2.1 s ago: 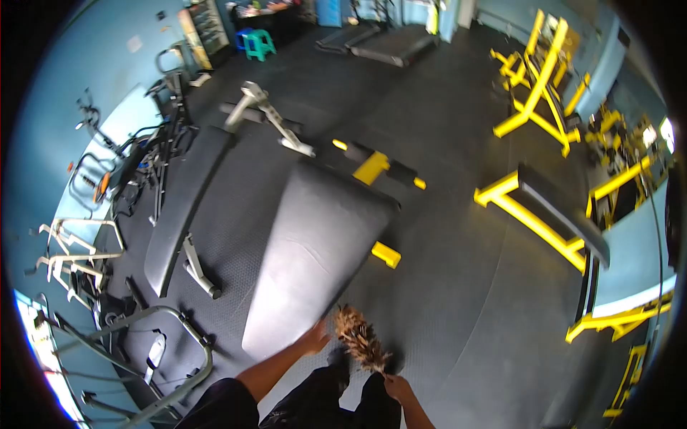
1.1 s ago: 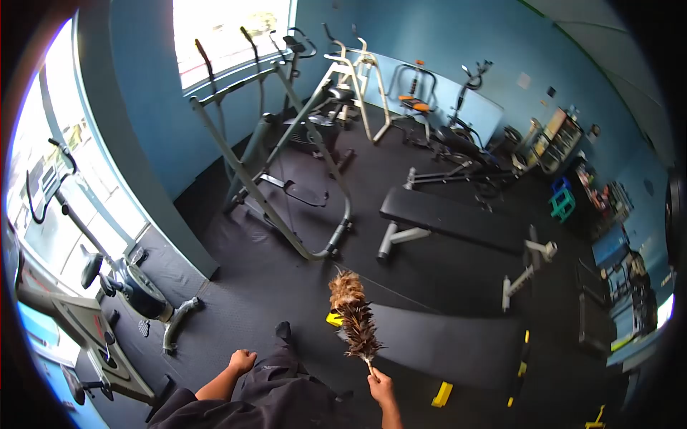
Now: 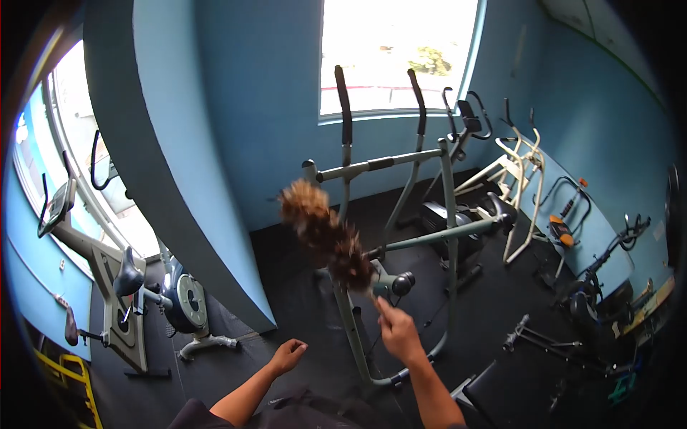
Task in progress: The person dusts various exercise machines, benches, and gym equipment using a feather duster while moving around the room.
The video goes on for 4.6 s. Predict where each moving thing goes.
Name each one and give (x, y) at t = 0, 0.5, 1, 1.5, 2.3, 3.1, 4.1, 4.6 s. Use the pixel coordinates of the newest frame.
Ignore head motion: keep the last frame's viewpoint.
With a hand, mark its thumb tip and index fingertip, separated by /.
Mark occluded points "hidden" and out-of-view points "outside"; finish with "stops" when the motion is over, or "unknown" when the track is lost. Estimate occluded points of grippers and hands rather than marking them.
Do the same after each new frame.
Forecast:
brown feather duster: (330, 239) (314, 209) (337, 325) (364, 265) (336, 171) (400, 157) (359, 94) (428, 150)
left hand: (306, 347)/(305, 348) (299, 259)/(297, 256) (322, 208)/(317, 200) (318, 206)/(323, 212) (318, 164)/(311, 153) (346, 177)/(338, 170) (345, 177)/(338, 169) (370, 175)/(372, 164)
right hand: (385, 318)/(382, 299) (354, 277)/(350, 259) (372, 386)/(372, 371) (347, 338)/(357, 329) (332, 241)/(338, 231) (376, 198)/(377, 197) (386, 146)/(387, 138) (441, 204)/(443, 197)

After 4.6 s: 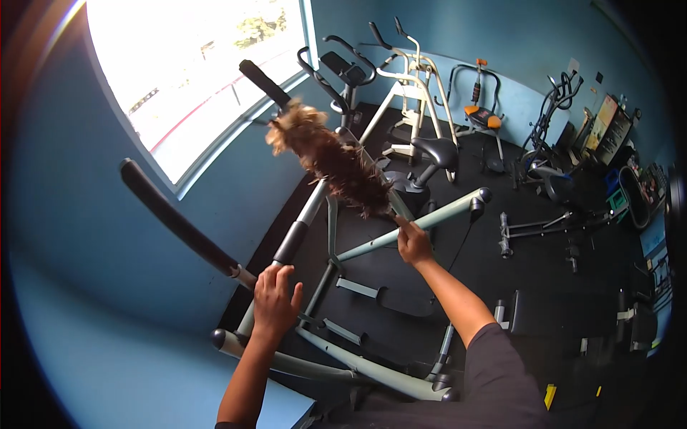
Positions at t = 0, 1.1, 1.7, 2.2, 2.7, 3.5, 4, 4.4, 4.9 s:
brown feather duster: (337, 163) (418, 248) (361, 252) (369, 341) (438, 359) (434, 391) (462, 329) (448, 280) (514, 338)
left hand: (299, 287)/(289, 270) (296, 252)/(286, 226) (294, 253)/(287, 229) (296, 252)/(286, 230) (403, 380)/(406, 360) (397, 401)/(393, 385) (408, 382)/(407, 377) (448, 382)/(441, 388) (458, 368)/(455, 362)
right hand: (402, 230)/(399, 219) (464, 295)/(464, 279) (384, 267)/(387, 264) (417, 348)/(412, 351) (491, 396)/(485, 393) (426, 418)/(424, 419) (469, 354)/(467, 354) (466, 327)/(463, 324) (522, 372)/(519, 373)

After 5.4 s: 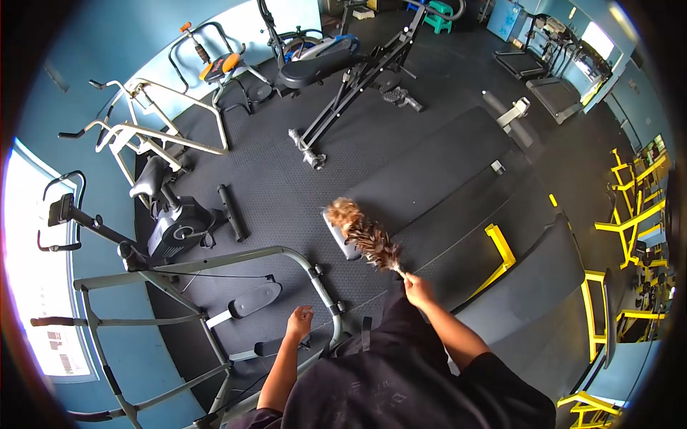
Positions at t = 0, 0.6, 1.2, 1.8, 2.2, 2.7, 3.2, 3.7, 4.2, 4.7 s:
brown feather duster: (365, 236) (369, 197) (432, 163) (502, 117) (509, 151) (520, 109) (536, 137) (529, 134) (513, 126) (514, 158)
left hand: (310, 312)/(307, 308) (353, 269)/(346, 267) (379, 223)/(368, 218) (451, 173)/(442, 159) (473, 168)/(462, 152) (470, 167)/(462, 149) (480, 148)/(473, 138) (534, 106)/(532, 98) (527, 106)/(528, 106) (526, 107)/(528, 106)
right hand: (405, 280)/(406, 275) (408, 236)/(405, 232) (463, 211)/(462, 205) (516, 158)/(515, 154) (525, 191)/(524, 191) (535, 147)/(534, 145) (541, 165)/(541, 166) (537, 155)/(534, 158) (524, 143)/(521, 145) (523, 169)/(522, 175)

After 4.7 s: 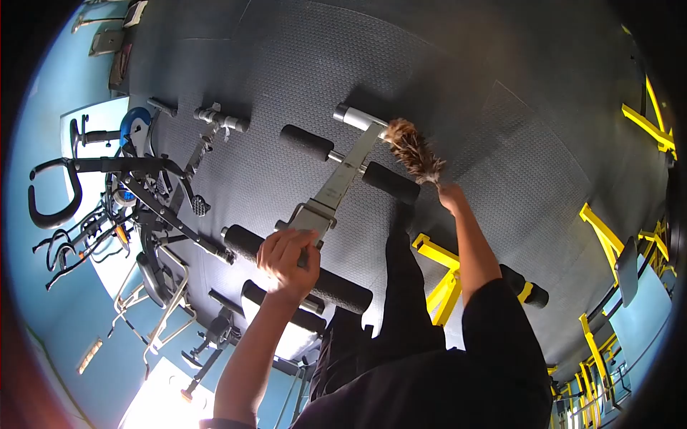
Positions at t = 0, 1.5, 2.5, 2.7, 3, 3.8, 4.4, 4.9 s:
brown feather duster: (414, 152) (316, 355) (311, 342) (305, 356) (285, 370) (244, 367) (198, 352) (147, 297)
left hand: (308, 243)/(311, 236) (311, 346)/(298, 338) (292, 359)/(285, 354) (285, 370)/(285, 369) (279, 379)/(281, 380) (275, 393)/(273, 390) (236, 374)/(234, 370) (191, 346)/(189, 342)
right hand: (436, 187)/(438, 189) (328, 372)/(328, 366) (319, 359)/(322, 358) (318, 365)/(319, 365) (305, 379)/(308, 377) (263, 375)/(263, 372) (221, 364)/(221, 359) (173, 316)/(174, 311)

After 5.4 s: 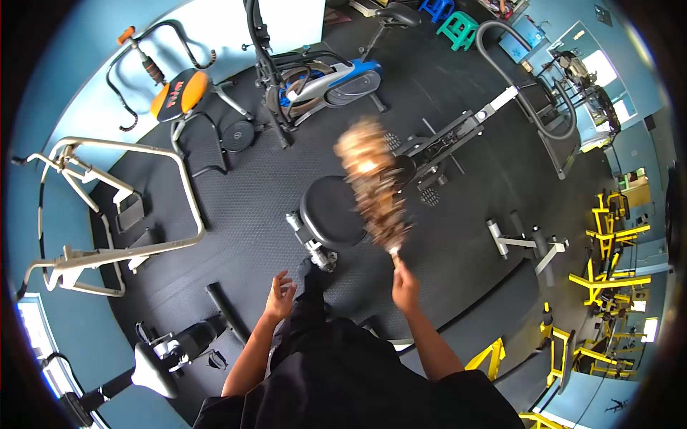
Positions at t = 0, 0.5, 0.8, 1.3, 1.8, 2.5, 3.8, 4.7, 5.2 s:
brown feather duster: (376, 188) (334, 186) (400, 150) (437, 190) (371, 253) (372, 214) (392, 217) (416, 219) (433, 200)
left hand: (294, 286)/(285, 273) (320, 215)/(295, 201) (323, 213)/(296, 198) (315, 212)/(296, 219) (321, 236)/(301, 240) (375, 217)/(382, 194) (379, 218)/(375, 193) (427, 165)/(418, 150) (425, 165)/(418, 150)
right hand: (397, 274)/(399, 265) (399, 237)/(398, 230) (440, 195)/(440, 196) (479, 243)/(475, 244) (407, 269)/(402, 269) (382, 265)/(384, 255) (411, 259)/(411, 257) (427, 265)/(426, 264) (446, 240)/(445, 238)

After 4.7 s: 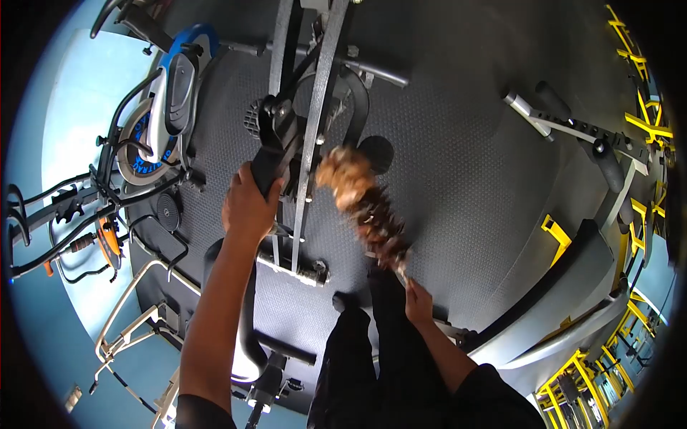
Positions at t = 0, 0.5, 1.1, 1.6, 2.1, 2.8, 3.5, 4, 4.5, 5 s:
brown feather duster: (366, 211) (375, 167) (237, 115) (210, 82) (223, 12) hidden hidden hidden hidden hidden
left hand: (279, 181)/(246, 165) (278, 182)/(246, 166) (286, 186)/(258, 167) stops
right hand: (406, 290)/(408, 281) (424, 238)/(424, 230) (377, 164)/(365, 141) (246, 23)/(255, 23) outside unknown

